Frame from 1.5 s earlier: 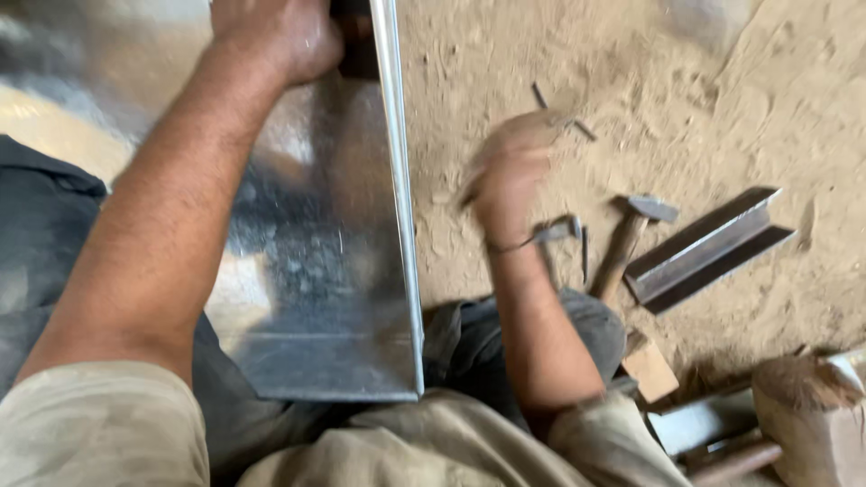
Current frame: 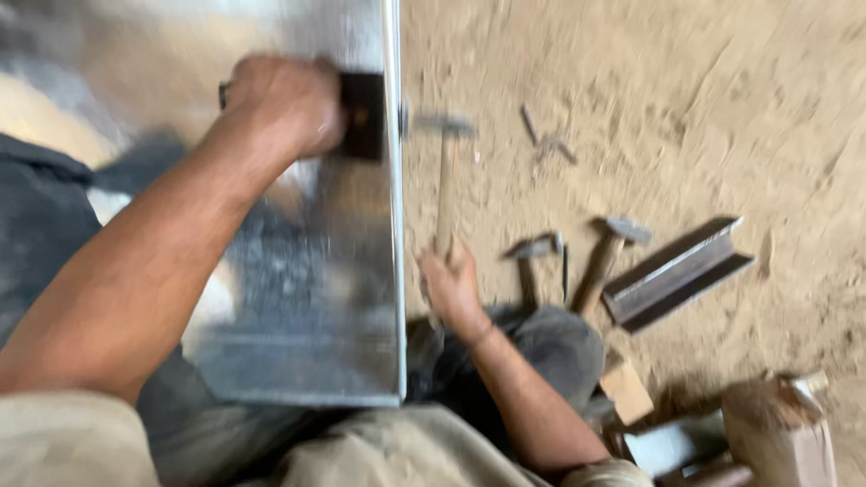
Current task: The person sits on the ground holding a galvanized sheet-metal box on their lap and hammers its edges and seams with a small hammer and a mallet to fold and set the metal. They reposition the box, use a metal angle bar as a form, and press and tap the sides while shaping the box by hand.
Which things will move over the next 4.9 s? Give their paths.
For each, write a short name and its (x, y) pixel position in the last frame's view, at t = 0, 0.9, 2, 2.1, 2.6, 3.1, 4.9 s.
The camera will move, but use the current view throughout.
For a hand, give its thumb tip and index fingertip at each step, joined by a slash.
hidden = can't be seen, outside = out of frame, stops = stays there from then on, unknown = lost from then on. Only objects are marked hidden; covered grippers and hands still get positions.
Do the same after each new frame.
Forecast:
galvanized sheet-metal box: (237, 176) (248, 193) (250, 217) (247, 210) (206, 150) (169, 122) (118, 228)
small wooden-handled hammer: (445, 183) (653, 228) (656, 316) (606, 305) (429, 267) (429, 257) (440, 197)
dark metal backing block: (349, 115) (360, 175) (366, 229) (366, 227) (355, 225) (355, 202) (265, 85)
left hand: (331, 141)/(317, 116) (368, 176)/(327, 149) (363, 231)/(328, 213) (362, 236)/(331, 216) (356, 227)/(338, 200) (362, 209)/(325, 182) (280, 105)/(235, 72)
right hand: (474, 231)/(476, 239) (509, 271)/(505, 285) (487, 339)/(490, 345) (443, 346)/(449, 349) (405, 306)/(409, 309) (411, 279)/(423, 264) (411, 256)/(416, 261)

